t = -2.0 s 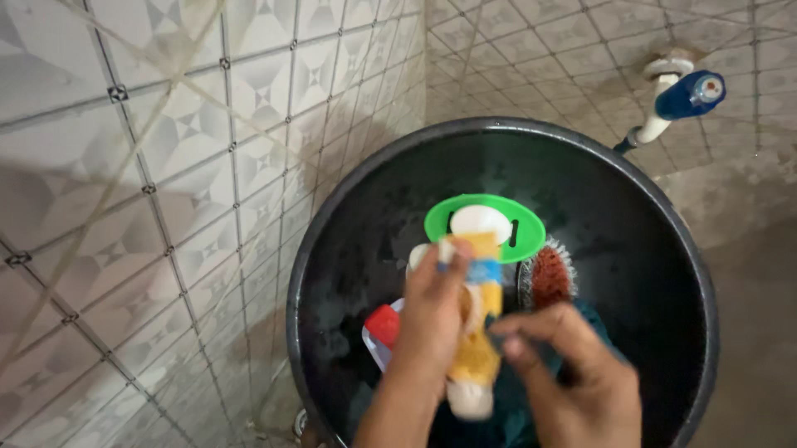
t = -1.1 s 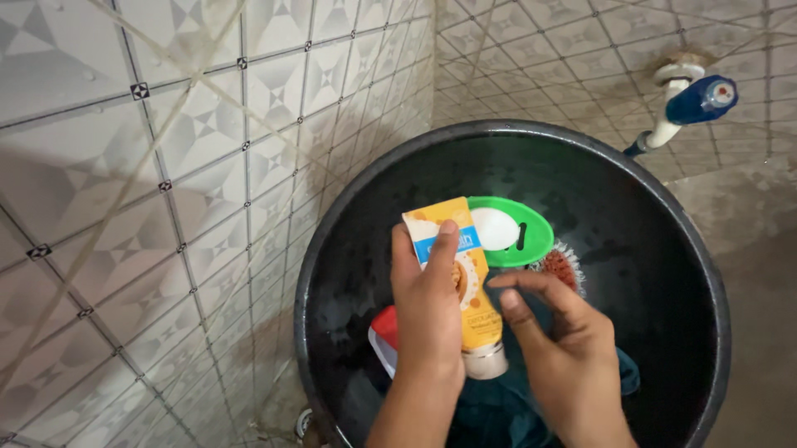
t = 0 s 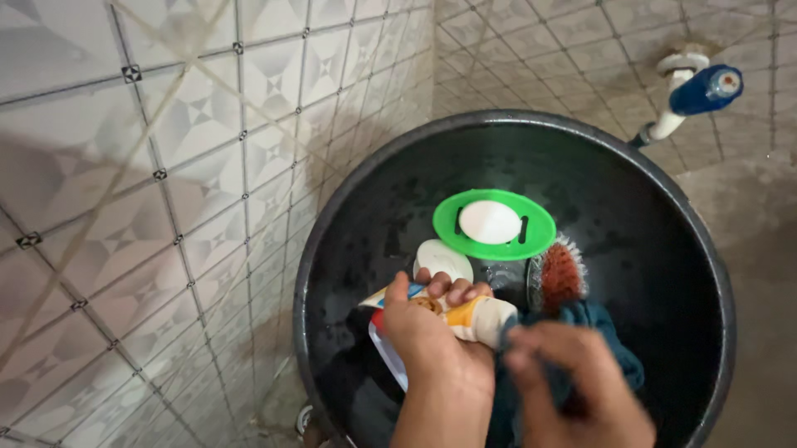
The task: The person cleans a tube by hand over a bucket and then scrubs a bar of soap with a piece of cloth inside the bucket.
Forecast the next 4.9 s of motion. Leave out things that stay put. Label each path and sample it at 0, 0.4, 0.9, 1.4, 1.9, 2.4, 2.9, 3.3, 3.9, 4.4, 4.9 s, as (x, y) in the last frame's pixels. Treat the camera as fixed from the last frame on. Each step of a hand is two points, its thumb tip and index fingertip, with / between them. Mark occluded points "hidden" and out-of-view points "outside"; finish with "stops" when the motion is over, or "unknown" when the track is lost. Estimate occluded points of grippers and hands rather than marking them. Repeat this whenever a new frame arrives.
yellow and white face scrub tube: (443, 312) (420, 309) (459, 265) (446, 275) (443, 278) (436, 276) (442, 297) (409, 293) (404, 348) (465, 286) (495, 304)
teal cloth: (567, 355) (551, 371) (523, 377) (579, 352) (564, 348) (524, 365) (563, 346) (530, 373) (548, 356) (532, 371) (512, 386)
left hand: (400, 274)/(424, 281) (388, 271)/(406, 276) (483, 276)/(469, 239) (471, 278)/(440, 250) (472, 272)/(444, 252) (464, 280)/(434, 266) (479, 298)/(464, 284) (435, 292)/(419, 274) (424, 325)/(424, 317) (496, 341)/(448, 319) (489, 351)/(473, 312)
right hand: (515, 349)/(528, 337) (519, 343)/(519, 327) (537, 322)/(535, 310) (501, 386)/(494, 358) (513, 363)/(520, 340) (557, 329)/(563, 311) (478, 377)/(486, 332) (535, 351)/(522, 325) (485, 364)/(499, 349) (527, 358)/(522, 320) (513, 327)/(513, 301)

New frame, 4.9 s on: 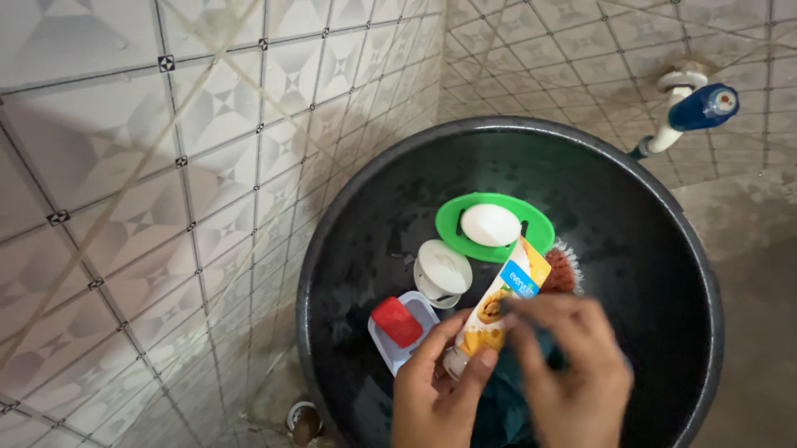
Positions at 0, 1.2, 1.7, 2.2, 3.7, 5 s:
yellow and white face scrub tube: (498, 306) (465, 336) (457, 325) (457, 354) (475, 358) (484, 306)
teal cloth: (513, 386) (513, 385) (546, 363) (555, 348) (591, 348) (516, 373)
left hand: (491, 351)/(476, 313) (474, 340)/(466, 325) (457, 329)/(462, 309) (425, 297)/(462, 307) (464, 328)/(468, 291) (489, 302)/(474, 284)
right hand: (515, 329)/(517, 303) (496, 316)/(497, 300) (476, 330)/(479, 304) (464, 358)/(463, 333) (493, 319)/(477, 291) (504, 326)/(500, 309)

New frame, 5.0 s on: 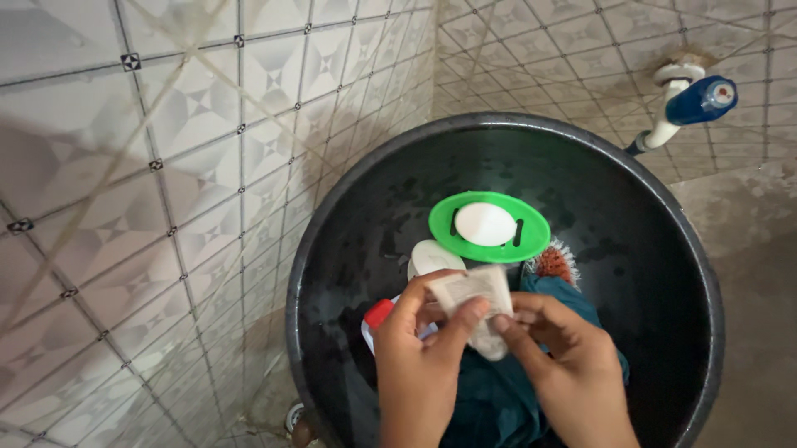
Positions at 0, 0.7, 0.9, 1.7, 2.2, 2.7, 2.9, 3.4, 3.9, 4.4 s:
yellow and white face scrub tube: (477, 307) (501, 219) (525, 168) (449, 139) (347, 67) outside hidden hidden hidden hidden
left hand: (480, 304)/(466, 285) (508, 238)/(494, 206) (571, 182)/(545, 138) unknown
right hand: (498, 328)/(494, 309) (561, 248)/(552, 225) (654, 191)/(627, 156) unknown

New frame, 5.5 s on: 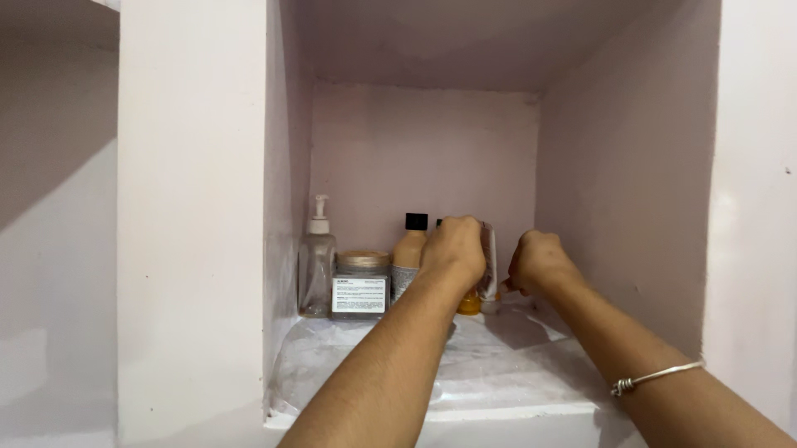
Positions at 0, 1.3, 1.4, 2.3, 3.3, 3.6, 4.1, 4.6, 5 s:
yellow and white face scrub tube: (488, 265) (515, 298) (515, 298) (515, 298) hidden hidden hidden hidden hidden
left hand: (468, 250)/(471, 246) outside/(727, 327) outside outside outside outside outside unknown
right hand: (506, 281)/(516, 274) outside outside outside outside outside unknown

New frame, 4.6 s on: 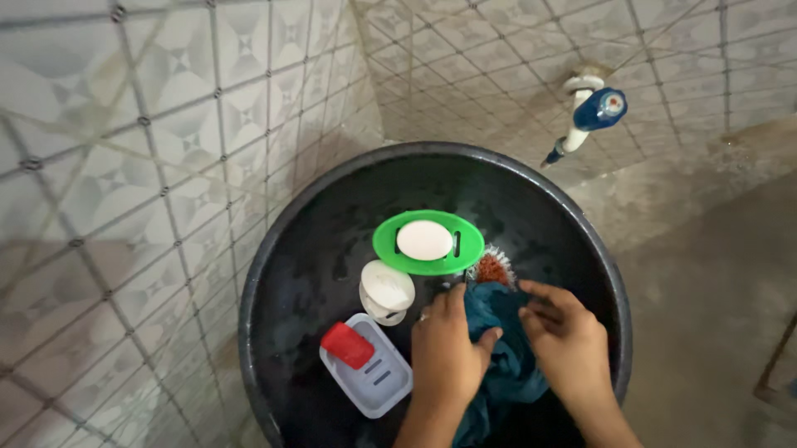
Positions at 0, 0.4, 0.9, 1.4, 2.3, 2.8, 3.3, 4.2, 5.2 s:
teal cloth: (504, 355) (477, 368) (467, 377) (467, 377) (479, 354) (476, 325) (464, 321) (473, 360) (460, 354)
oval scrub brush with red and white bristles: (492, 269) (494, 279) (509, 280) (490, 305) (404, 345) (463, 386) (459, 383) (418, 307) (421, 312)
left hand: (494, 330)/(463, 282) (504, 414)/(498, 381) (512, 423)/(494, 378) (456, 290)/(461, 287) (364, 293)/(417, 304) (431, 325)/(465, 325) (426, 314)/(462, 313) (366, 261)/(413, 253) (399, 265)/(410, 264)
right hand: (527, 315)/(531, 289) (471, 309)/(520, 269) (489, 305)/(540, 272) (530, 306)/(492, 291) (483, 373)/(492, 356) (488, 334)/(489, 316) (481, 333)/(477, 319) (477, 349)/(480, 330) (453, 362)/(444, 350)

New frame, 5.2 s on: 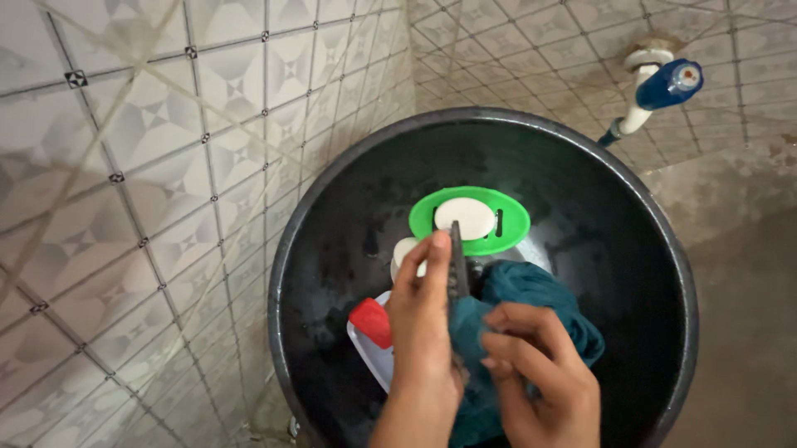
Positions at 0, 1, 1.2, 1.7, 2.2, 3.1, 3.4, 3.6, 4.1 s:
teal cloth: (517, 330) (517, 331) (515, 324) (523, 324) (521, 326) (514, 309) (510, 304) (520, 325) (524, 329)
oval scrub brush with red and white bristles: (458, 292) (428, 287) (438, 294) (436, 293) (421, 303) (488, 346) (469, 359) (430, 326) (450, 308)
left hand: (435, 242)/(446, 243) (387, 251)/(429, 250) (392, 268)/(439, 254) (395, 277)/(428, 268) (360, 270)/(425, 265) (519, 347)/(493, 294) (477, 329)/(477, 302) (395, 285)/(437, 281) (409, 267)/(443, 247)
right hand: (490, 349)/(482, 334) (496, 352)/(501, 337) (500, 338)/(503, 319) (508, 351)/(501, 334) (503, 361)/(502, 341) (509, 277)/(497, 261) (495, 310)/(492, 296) (497, 370)/(490, 353) (482, 372)/(469, 362)

